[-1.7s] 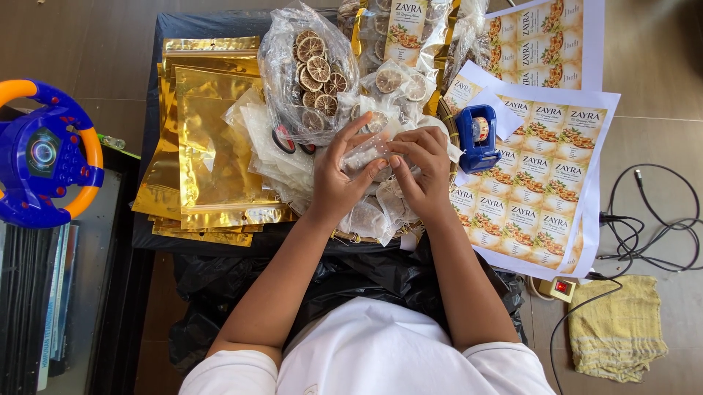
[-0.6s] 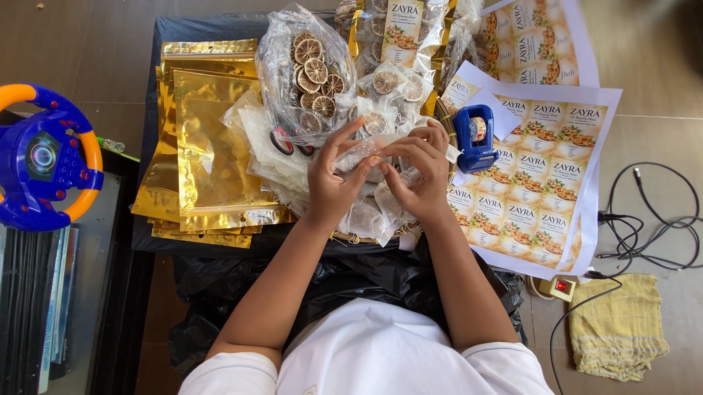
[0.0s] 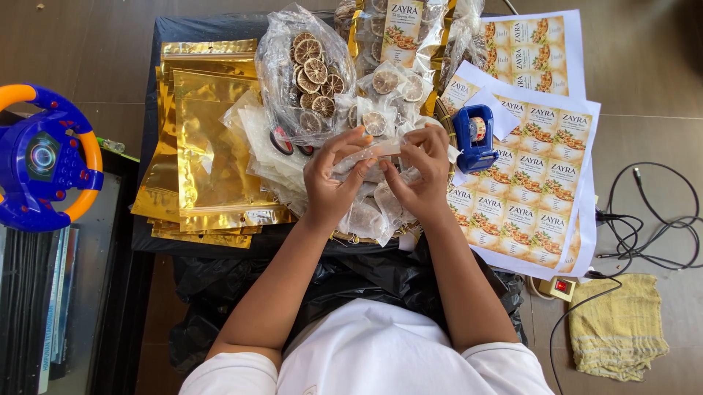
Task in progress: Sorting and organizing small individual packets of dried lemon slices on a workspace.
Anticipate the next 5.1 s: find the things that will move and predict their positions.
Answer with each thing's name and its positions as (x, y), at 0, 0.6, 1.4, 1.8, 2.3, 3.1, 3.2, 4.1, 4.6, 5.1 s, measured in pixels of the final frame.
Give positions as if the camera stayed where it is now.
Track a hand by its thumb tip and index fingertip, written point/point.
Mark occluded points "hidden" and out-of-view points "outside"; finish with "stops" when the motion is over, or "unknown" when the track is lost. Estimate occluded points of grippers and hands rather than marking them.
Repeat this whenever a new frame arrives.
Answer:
clear sachet containing a tea bag: (371, 153) (391, 164) (385, 155) (387, 150) (380, 157) (278, 122) stops
left hand: (375, 159)/(362, 131) (404, 212)/(387, 135) (389, 169)/(382, 133) (387, 165)/(379, 135) (384, 165)/(379, 146) (277, 145)/(260, 136) (271, 146)/(257, 137) (273, 144)/(259, 135) stops
right hand: (383, 159)/(392, 155) (398, 155)/(394, 153) (391, 158)/(409, 153) (397, 154)/(404, 157) (392, 155)/(406, 157) (318, 84)/(304, 68) (317, 88)/(294, 61) (310, 59)/(316, 58) (321, 68)/(309, 58) (314, 83)/(313, 77)

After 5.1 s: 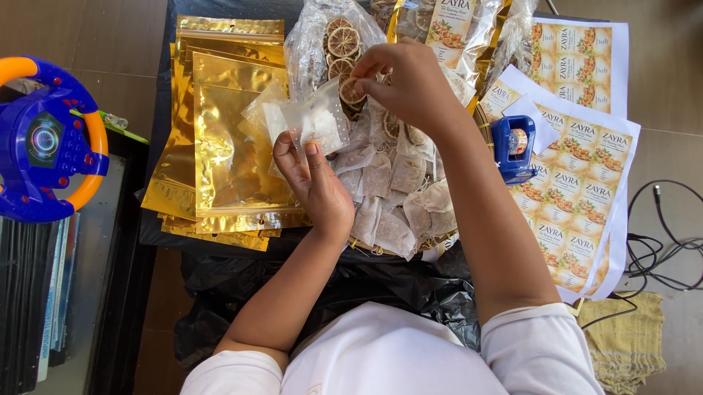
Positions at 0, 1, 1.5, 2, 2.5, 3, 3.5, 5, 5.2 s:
clear sachet containing a tea bag: (311, 123) (402, 157) (416, 155) (413, 158) (414, 161) (412, 174) (403, 174) (409, 171) (408, 173)
dried lemon slice: (353, 90) (422, 155) (415, 164) (407, 162) (404, 168) (402, 173) (400, 179) (406, 182) (406, 182)
left hand: (308, 151)/(293, 135) (400, 163)/(379, 132) (394, 165)/(392, 128) (401, 170)/(390, 131) (410, 178)/(401, 149) (402, 173)/(395, 165) (389, 163)/(382, 163) (390, 165)/(387, 159) (390, 164)/(391, 158)
right hand: (353, 83)/(354, 77) (415, 171)/(434, 138) (423, 159)/(426, 155) (423, 160)/(429, 153) (418, 168)/(430, 165) (410, 187)/(426, 177) (420, 169)/(426, 161) (428, 165)/(444, 152) (427, 167)/(434, 152)

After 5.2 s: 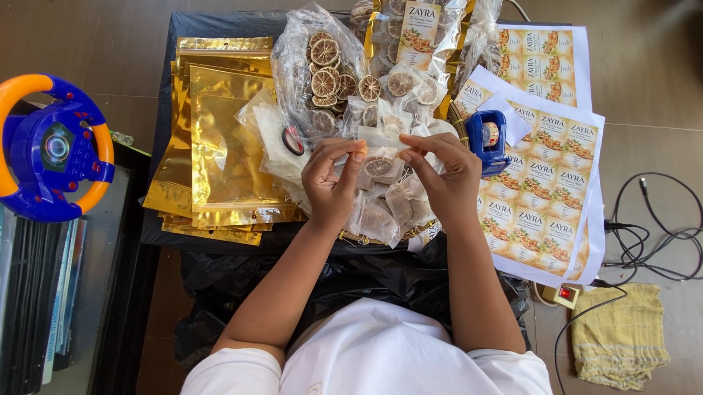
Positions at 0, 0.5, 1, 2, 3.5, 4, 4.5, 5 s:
clear sachet containing a tea bag: (380, 157) (385, 156) (375, 151) (375, 160) (383, 173) (388, 173) (387, 162) (383, 165)
left hand: (363, 150)/(363, 144) (364, 149)/(350, 130) (383, 166)/(369, 128) (392, 165)/(394, 145) (366, 151)/(375, 160) (380, 170)/(372, 169) (387, 163)/(379, 143) (394, 176)/(385, 139)
right hand: (397, 151)/(402, 137) (405, 146)/(408, 143) (382, 166)/(368, 152) (391, 160)/(382, 149) (413, 154)/(396, 162) (412, 157)/(395, 167) (424, 170)/(424, 131) (400, 154)/(407, 154)

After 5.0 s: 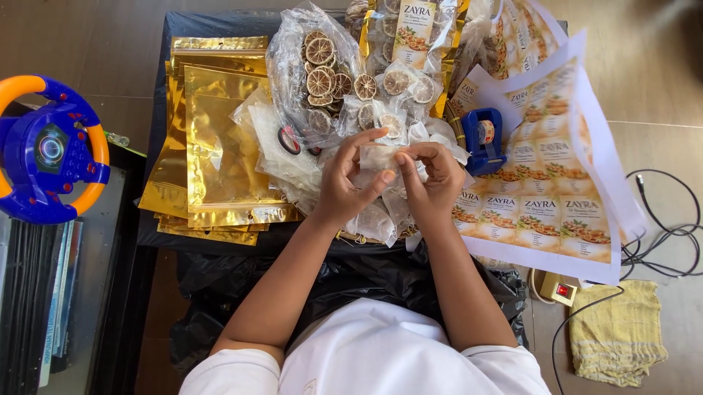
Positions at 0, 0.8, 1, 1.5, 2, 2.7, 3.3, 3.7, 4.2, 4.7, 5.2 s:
clear sachet containing a tea bag: (380, 162) (391, 161) (389, 162) (391, 161) (391, 159) (397, 154) (376, 148) (385, 158) (386, 156) (387, 155) (436, 129)
dried lemon slice: hidden hidden hidden hidden hidden hidden (374, 147) (384, 158) (385, 157) (383, 161) (404, 127)
left hand: (392, 174)/(382, 136) (380, 157)/(388, 131) (369, 149)/(379, 152) (371, 153)/(381, 153) (376, 154)/(381, 153) (386, 162)/(375, 135) (380, 154)/(374, 142) (391, 162)/(382, 154) (386, 160)/(380, 148) (381, 155)/(375, 153) (348, 143)/(352, 121)
right hand: (397, 152)/(404, 151) (410, 150)/(412, 152) (412, 147)/(413, 150) (389, 159)/(399, 154) (386, 164)/(395, 153) (403, 159)/(412, 149) (400, 161)/(410, 141) (407, 152)/(409, 155) (413, 147)/(409, 155) (391, 163)/(402, 159) (449, 137)/(449, 123)

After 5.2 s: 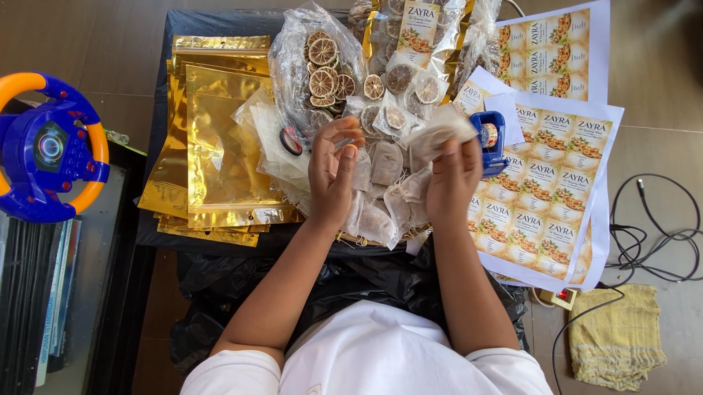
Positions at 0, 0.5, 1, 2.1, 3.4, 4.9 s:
clear sachet containing a tea bag: (439, 133) (429, 99) hidden (447, 94) (433, 97) (433, 97)
dried lemon slice: (407, 131) (427, 99) hidden (446, 94) (433, 97) (433, 97)
left hand: (351, 146)/(354, 124) (340, 146)/(344, 119) (332, 144)/(330, 112) (368, 144)/(373, 114) (285, 210)/(226, 178) (270, 193)/(220, 163)
right hand: (452, 141)/(452, 126) (432, 99)/(451, 84) (357, 93)/(375, 76) (430, 96)/(446, 55) (303, 179)/(308, 152) (289, 149)/(282, 139)

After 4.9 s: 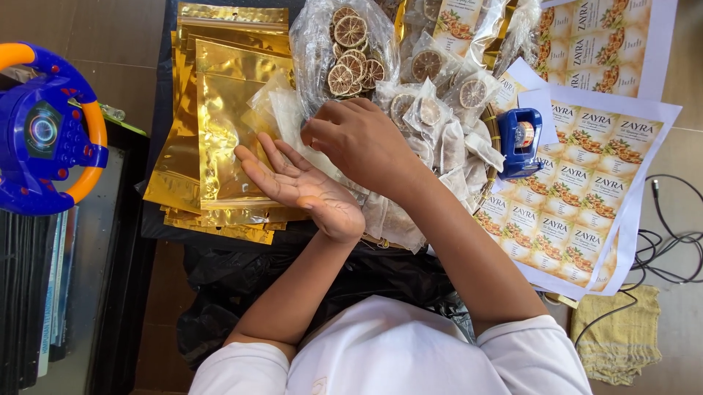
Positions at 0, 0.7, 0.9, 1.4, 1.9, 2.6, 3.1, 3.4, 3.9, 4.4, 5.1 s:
empty dotted clear sachet: hidden hidden hidden (330, 161) (337, 176) (381, 135) (418, 160) (423, 164) (415, 174) (389, 157) (379, 127)
left hand: (302, 203)/(243, 164) (320, 208)/(252, 162) (308, 184)/(252, 144) (304, 184)/(258, 140) (310, 208)/(252, 162) (372, 150)/(273, 140) (407, 158)/(320, 112) (416, 166)/(395, 114) (409, 158)/(406, 155) (370, 145)/(357, 140) (374, 141)/(365, 108)
right hand: (315, 146)/(308, 135) (319, 132)/(314, 127) (328, 126)/(321, 122) (326, 129)/(330, 129) (332, 129)/(330, 133) (425, 134)/(423, 133) (431, 165)/(436, 142) (452, 153)/(461, 151) (429, 162)/(433, 163) (431, 195)/(430, 180) (406, 200)/(410, 193)

